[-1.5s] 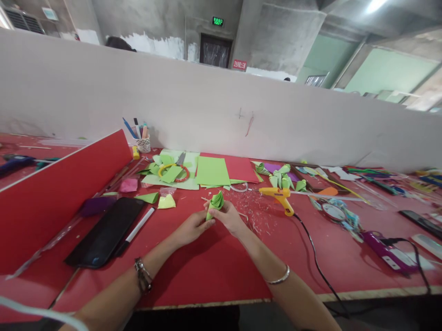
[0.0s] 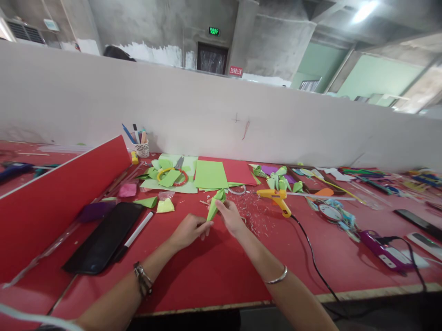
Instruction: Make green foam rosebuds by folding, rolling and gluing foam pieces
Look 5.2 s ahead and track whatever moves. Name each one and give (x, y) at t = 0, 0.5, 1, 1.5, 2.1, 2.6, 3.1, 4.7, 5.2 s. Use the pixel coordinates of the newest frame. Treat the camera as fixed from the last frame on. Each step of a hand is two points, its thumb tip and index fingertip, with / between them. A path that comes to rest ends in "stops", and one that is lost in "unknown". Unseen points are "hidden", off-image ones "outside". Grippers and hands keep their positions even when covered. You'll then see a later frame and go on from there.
green rolled foam rosebud: (216, 203) (220, 201) (219, 201) (219, 201) (216, 205) (214, 205) (215, 205) (211, 209) (214, 212)
left hand: (214, 221)/(208, 238) (214, 221)/(209, 232) (213, 220)/(210, 234) (215, 222)/(212, 234) (216, 227)/(212, 238) (214, 224)/(208, 233) (216, 225)/(212, 235) (212, 224)/(208, 227) (214, 227)/(205, 234)
right hand: (216, 200)/(210, 202) (221, 196)/(215, 198) (220, 197)/(214, 199) (215, 204)/(211, 204) (213, 209)/(207, 209) (211, 211)/(204, 211) (213, 211)/(205, 209) (205, 221)/(202, 210) (210, 223)/(203, 216)

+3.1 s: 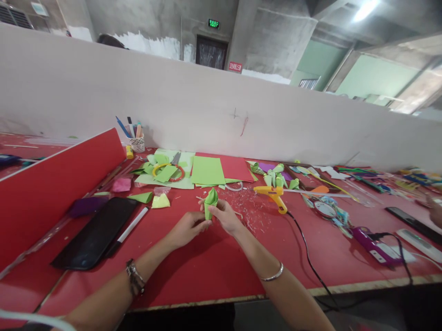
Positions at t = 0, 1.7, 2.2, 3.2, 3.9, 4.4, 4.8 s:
green rolled foam rosebud: (211, 201) (207, 205) (209, 208) (192, 201) (196, 208) (198, 211) (197, 205)
left hand: (212, 222)/(208, 231) (207, 220)/(203, 223) (210, 223)/(201, 230) (202, 209)/(201, 214) (204, 212)/(204, 203) (204, 213)/(205, 202) (200, 209)/(202, 197)
right hand: (209, 207)/(201, 205) (201, 216)/(197, 206) (206, 219)/(198, 212) (203, 208)/(199, 202) (202, 216)/(197, 215) stops

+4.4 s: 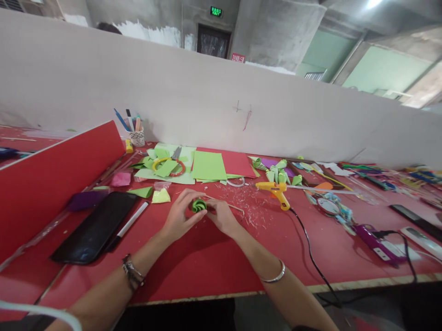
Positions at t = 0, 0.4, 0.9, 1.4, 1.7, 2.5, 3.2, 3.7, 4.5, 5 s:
green rolled foam rosebud: (199, 206) (199, 200) (199, 198) (198, 200) (196, 198) (177, 226) (177, 208) stops
clear bag of yellow clay: (161, 194) (161, 194) (161, 194) (161, 194) (161, 194) (161, 194) (177, 189) (187, 184) (195, 195) (196, 196)
left hand: (204, 209)/(205, 197) (200, 204)/(202, 192) (194, 200)/(199, 188) (200, 205)/(201, 191) (199, 202)/(195, 186) (175, 232)/(179, 224) (186, 208)/(185, 202) (184, 182)/(187, 184) (191, 191)/(186, 200) (193, 194)/(187, 200)
right hand: (202, 211)/(196, 212) (201, 211)/(195, 212) (202, 212)/(201, 215) (203, 211)/(196, 210) (200, 212)/(196, 210) (157, 188)/(160, 177) (175, 185)/(179, 186) (203, 179)/(192, 184) (201, 200)/(199, 200) (200, 204)/(198, 196)

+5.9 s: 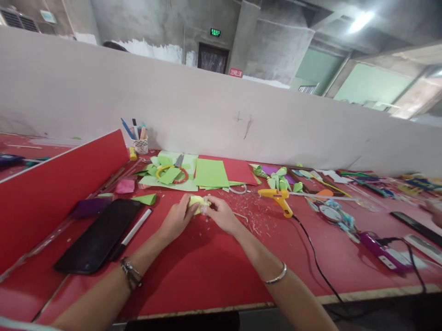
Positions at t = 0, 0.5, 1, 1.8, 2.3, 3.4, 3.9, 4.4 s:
clear bag of yellow clay: (198, 203) (191, 196) (195, 199) (199, 201) (200, 202) (196, 200) stops
small yellow clay ball: hidden (219, 193) (220, 197) (222, 201) (224, 203) (225, 201) hidden hidden
left hand: (196, 204)/(191, 208) (189, 197)/(185, 202) (192, 199)/(190, 203) (195, 202)/(192, 206) stops
right hand: (201, 209)/(200, 210) (222, 192)/(218, 190) (221, 197)/(212, 192) (218, 194)/(217, 204) (228, 191)/(231, 207) (226, 200)/(222, 197) (217, 199)/(215, 197) (212, 203)/(212, 211)

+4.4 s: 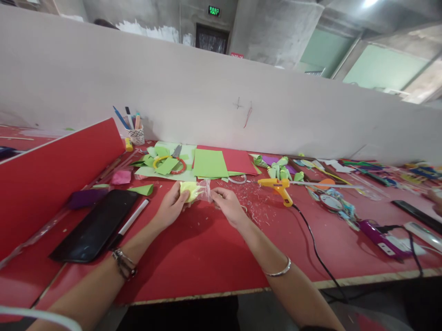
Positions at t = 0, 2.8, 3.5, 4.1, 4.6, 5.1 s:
green rolled foam rosebud: (180, 208) (180, 208) (184, 204) (186, 202) (197, 205) (200, 206)
clear bag of yellow clay: (193, 191) (153, 181) stops
small yellow clay ball: hidden hidden (188, 222) (204, 206) (213, 196) (211, 195)
right hand: (210, 192)/(210, 201) (173, 232)/(169, 200) (179, 225)/(173, 205) (211, 193)/(206, 188) (215, 193)/(210, 189) (214, 195)/(210, 192)

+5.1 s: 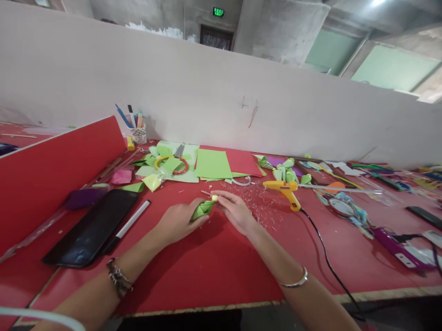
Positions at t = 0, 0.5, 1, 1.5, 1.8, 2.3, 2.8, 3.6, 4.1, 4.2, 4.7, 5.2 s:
left hand: (207, 216)/(205, 203) (206, 213)/(203, 204) (206, 212)/(204, 204) (205, 210)/(204, 204) (204, 206)/(203, 208) (206, 215)/(208, 201) (202, 214)/(206, 200) (203, 214)/(205, 200) (204, 215)/(205, 202) (204, 215)/(205, 202) (205, 214)/(205, 200) (205, 211)/(206, 198)
right hand: (218, 198)/(213, 194) (215, 200)/(212, 195) (218, 200)/(212, 183) (217, 202)/(213, 181) (214, 205)/(209, 184) (216, 206)/(209, 193) (218, 208)/(208, 198) (217, 206)/(208, 192) (216, 207)/(211, 198) (217, 207)/(211, 196) (216, 208)/(213, 192) (217, 203)/(212, 196)

